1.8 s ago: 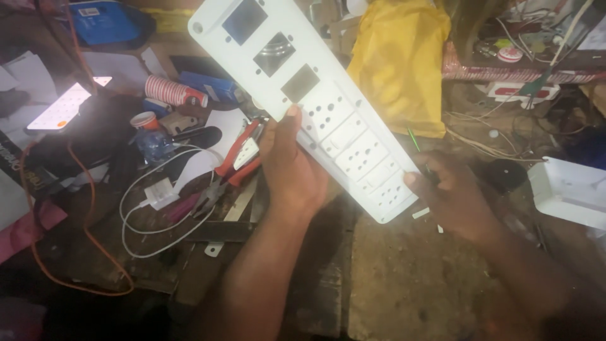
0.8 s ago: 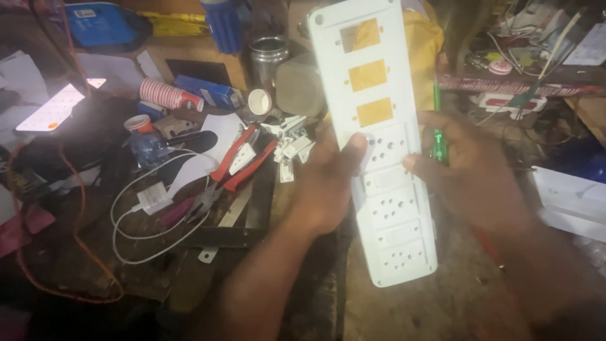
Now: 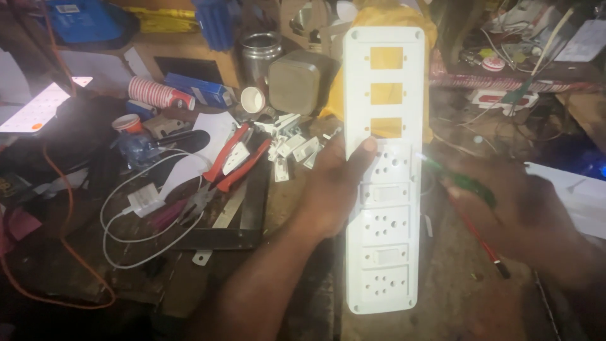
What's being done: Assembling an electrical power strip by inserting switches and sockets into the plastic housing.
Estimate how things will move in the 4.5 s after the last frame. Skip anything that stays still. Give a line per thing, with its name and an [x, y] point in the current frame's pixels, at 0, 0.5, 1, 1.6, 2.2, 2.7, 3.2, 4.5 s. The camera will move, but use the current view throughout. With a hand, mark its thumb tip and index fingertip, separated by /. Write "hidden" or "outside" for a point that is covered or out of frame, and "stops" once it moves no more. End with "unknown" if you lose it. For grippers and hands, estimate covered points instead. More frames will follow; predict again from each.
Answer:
white power strip faceplate: [383, 169] [384, 171] [388, 173] [389, 173] [390, 176] [395, 172] [392, 173] [391, 179]
green screwdriver: [458, 179] [443, 194] [440, 192] [449, 189] [468, 185] [471, 186] [453, 174] [447, 176]
left hand: [372, 144]/[383, 138] [359, 140]/[381, 149] [379, 149]/[387, 145] [384, 159]/[394, 144] [392, 170]/[395, 135] [398, 175]/[395, 127] [397, 179]/[386, 127] [396, 182]/[382, 137]
right hand: [459, 189]/[454, 153] [462, 212]/[457, 188] [459, 207]/[447, 178] [479, 202]/[456, 176] [484, 206]/[481, 183] [483, 199]/[474, 180] outside [487, 203]/[459, 173]

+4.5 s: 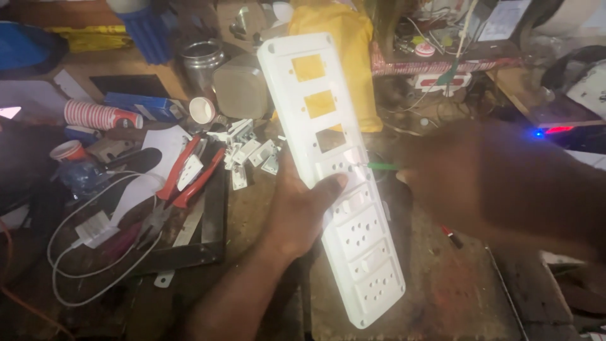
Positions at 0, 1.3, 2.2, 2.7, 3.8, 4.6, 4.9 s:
green screwdriver: [390, 167] [387, 165] [398, 180] [398, 179] [417, 177] [398, 167] [389, 168]
left hand: [342, 179]/[325, 136] [340, 181]/[325, 133] [346, 184]/[335, 132] [356, 185]/[344, 135] [350, 180]/[342, 136] [351, 181]/[341, 141] [349, 183]/[336, 141]
right hand: [426, 189]/[401, 162] [431, 190]/[400, 179] [425, 183]/[411, 165] [417, 179]/[407, 164] [430, 200]/[430, 176] [449, 190]/[417, 167] [434, 193]/[390, 180]

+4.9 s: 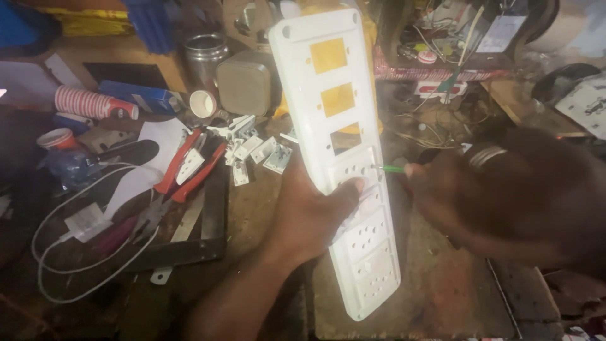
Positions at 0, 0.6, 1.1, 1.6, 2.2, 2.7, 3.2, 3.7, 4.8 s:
white power strip faceplate: [345, 170] [335, 173] [336, 182] [335, 172] [335, 166] [333, 168] [335, 174] [335, 169] [343, 157]
green screwdriver: [400, 170] [413, 175] [405, 180] [424, 192] [372, 190] [370, 184] [385, 196] [382, 194] [385, 182]
left hand: [356, 183]/[344, 142] [350, 185]/[334, 144] [350, 198]/[335, 153] [343, 181]/[332, 141] [322, 153]/[333, 141] [337, 167]/[334, 131] [339, 173]/[336, 133] [331, 179]/[330, 138] [345, 179]/[343, 178]
right hand: [443, 195]/[402, 180] [422, 186]/[410, 176] [444, 218]/[424, 181] [455, 227]/[432, 205] [423, 229]/[396, 195] [440, 219]/[394, 184] [410, 211]/[399, 196] [406, 198]/[432, 211] [432, 204]/[397, 172]

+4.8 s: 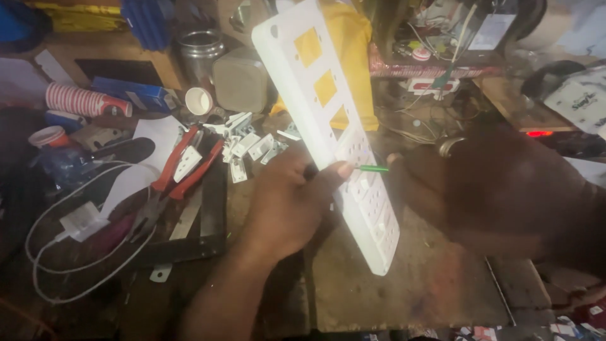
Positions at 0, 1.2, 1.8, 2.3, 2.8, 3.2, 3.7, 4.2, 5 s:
white power strip faceplate: [341, 147] [351, 149] [376, 139] [378, 147] [381, 139] [371, 123] [355, 130] [357, 132] [350, 132]
green screwdriver: [382, 170] [390, 181] [403, 204] [408, 201] [406, 184] [397, 166] [385, 170] [394, 184] [382, 179]
left hand: [343, 167]/[341, 167] [344, 174]/[348, 173] [364, 196]/[347, 183] [364, 205]/[359, 182] [372, 182]/[368, 156] [364, 157]/[361, 141] [353, 164]/[348, 150] [352, 167]/[349, 154] [348, 170]/[339, 162]
right hand: [427, 190]/[393, 159] [415, 187]/[427, 204] [427, 239]/[422, 200] [424, 234]/[428, 203] [421, 208]/[423, 184] [410, 198]/[408, 168] [402, 194]/[404, 176] [398, 199]/[385, 181] [398, 192]/[380, 184]

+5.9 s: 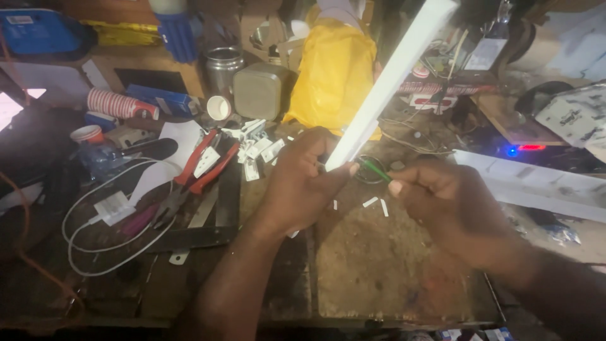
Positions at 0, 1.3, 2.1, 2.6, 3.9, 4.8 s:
white power strip faceplate: [358, 135] [342, 131] [336, 120] [325, 117] [354, 139] [390, 116]
green screwdriver: [381, 173] [374, 165] [384, 180] [383, 197] hidden [366, 193]
left hand: [353, 167]/[346, 158] [345, 161]/[340, 153] [333, 143]/[326, 130] [304, 125]/[308, 119] [328, 134]/[329, 151] [276, 135]/[274, 127]
right hand: [396, 188]/[391, 183] [389, 177]/[383, 162] [398, 185]/[391, 186] [373, 175]/[371, 163] [394, 166]/[380, 159] [435, 140]/[420, 130]

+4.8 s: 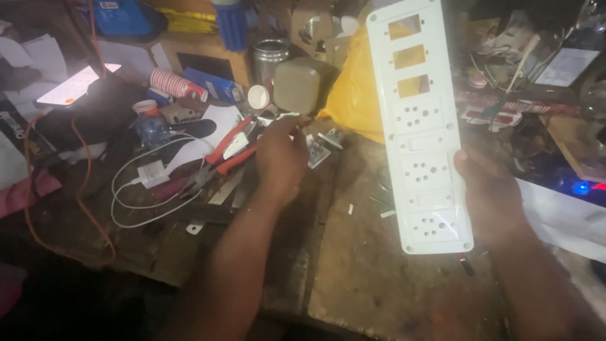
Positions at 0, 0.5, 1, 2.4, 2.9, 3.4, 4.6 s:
white power strip faceplate: [419, 125] [414, 134] [405, 139] [356, 181] [358, 179] [362, 172] [348, 192]
white switch module: hidden hidden [307, 126] [339, 140] [341, 139] [342, 135] [353, 141]
left hand: [299, 129]/[298, 121] [298, 149]/[304, 132] [311, 140]/[311, 131] [336, 143]/[339, 137] [338, 146]/[339, 136] [321, 129]/[316, 114] [380, 185]/[345, 126]
right hand: [464, 158]/[451, 145] [458, 163]/[437, 154] [447, 166]/[430, 156] [394, 192]/[378, 191] [397, 191]/[381, 190] [402, 187]/[384, 185] [374, 213]/[360, 207]

